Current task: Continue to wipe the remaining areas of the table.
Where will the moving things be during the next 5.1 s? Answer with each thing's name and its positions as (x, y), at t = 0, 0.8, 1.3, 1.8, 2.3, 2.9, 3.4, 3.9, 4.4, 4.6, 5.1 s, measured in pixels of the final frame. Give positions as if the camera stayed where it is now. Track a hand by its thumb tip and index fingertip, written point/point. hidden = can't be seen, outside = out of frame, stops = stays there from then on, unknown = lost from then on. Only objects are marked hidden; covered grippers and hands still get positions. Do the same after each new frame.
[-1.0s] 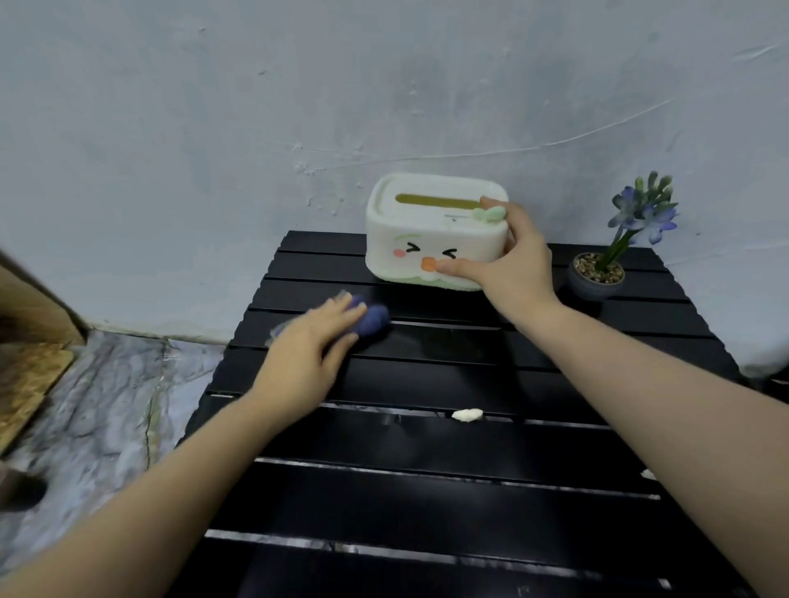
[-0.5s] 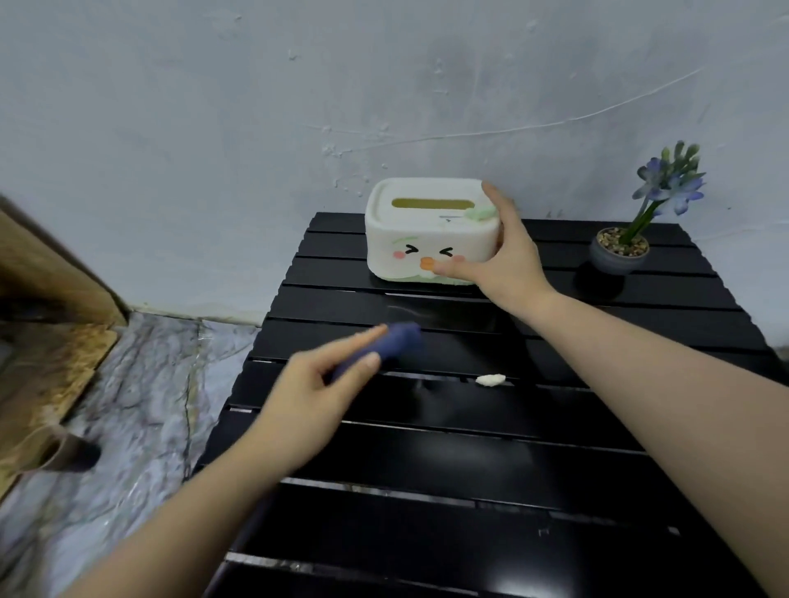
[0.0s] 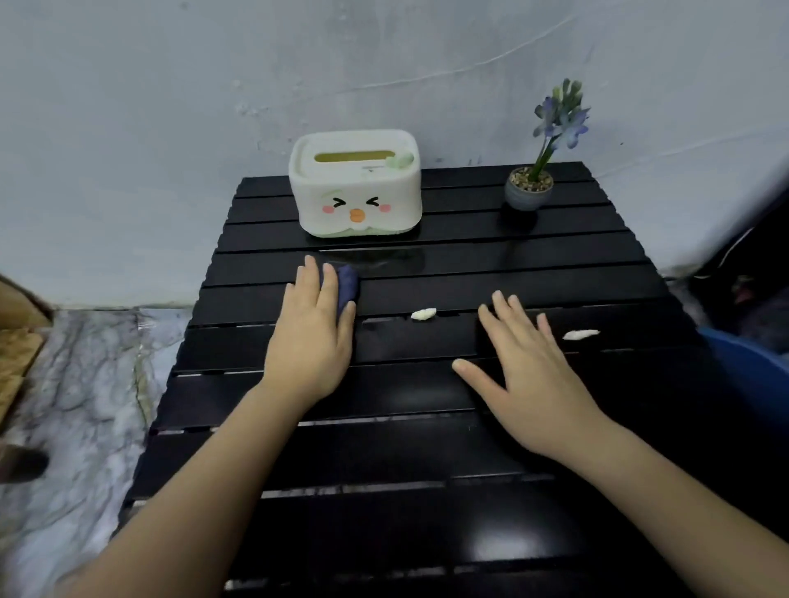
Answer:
blue cleaning cloth: (341, 286) (402, 328) (603, 330) (770, 372) (599, 339) (693, 351) (483, 357) (576, 513) (325, 513) (280, 509) (277, 522)
short white paper scrap: (424, 314) (424, 314) (598, 350) hidden hidden hidden hidden hidden hidden hidden hidden
thin white paper scrap: (581, 334) (581, 334) (623, 336) (730, 394) hidden hidden hidden hidden hidden hidden hidden
left hand: (349, 303)/(327, 265) (429, 347)/(402, 290) (652, 361)/(592, 294) (768, 365)/(770, 340) (592, 298)/(573, 288) (714, 361)/(674, 301) (519, 383)/(501, 318) (581, 574)/(591, 482) (336, 579)/(330, 488) (289, 565)/(285, 485) (259, 509)/(246, 521)
right hand: (460, 356)/(484, 299) (657, 489)/(714, 419) (701, 523)/(756, 455) (694, 516)/(749, 458) (689, 518)/(743, 458) (689, 518)/(746, 456) (685, 521)/(748, 458) (698, 517)/(752, 460) (553, 509)/(580, 423) (385, 538)/(411, 434) (369, 554)/(393, 448)

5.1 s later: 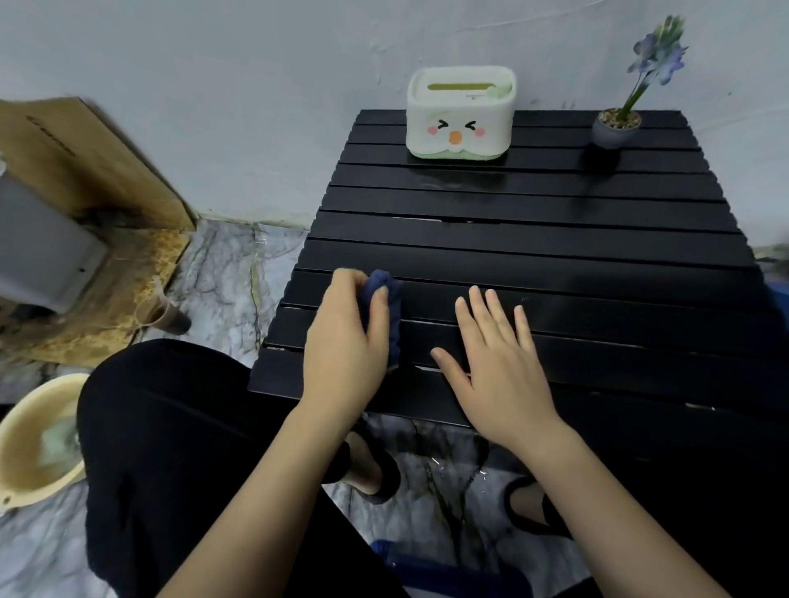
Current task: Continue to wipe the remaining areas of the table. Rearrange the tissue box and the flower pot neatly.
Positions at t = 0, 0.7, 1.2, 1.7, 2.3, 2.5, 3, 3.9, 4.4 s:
white tissue box with cartoon face: (460, 113) (460, 113) (460, 113) (460, 109) (465, 116) (468, 152) (467, 187) (453, 190) (453, 190)
blue cleaning cloth: (382, 314) (356, 340) (352, 340) (352, 340) (352, 340) (352, 340) (352, 340) (352, 340) hidden
left hand: (380, 287)/(372, 291) (400, 319)/(382, 271) (416, 243)/(411, 219) (444, 131)/(420, 44) (421, 165)/(413, 73) (416, 206)/(410, 113) (432, 235)/(401, 132) (606, 223)/(621, 205) (598, 233)/(604, 219)
right hand: (439, 346)/(462, 297) (439, 347)/(463, 296) (452, 260)/(469, 226) (459, 127)/(501, 48) (480, 148)/(508, 72) (485, 190)/(517, 111) (479, 227)/(527, 136) (619, 160)/(622, 136) (602, 142)/(599, 115)

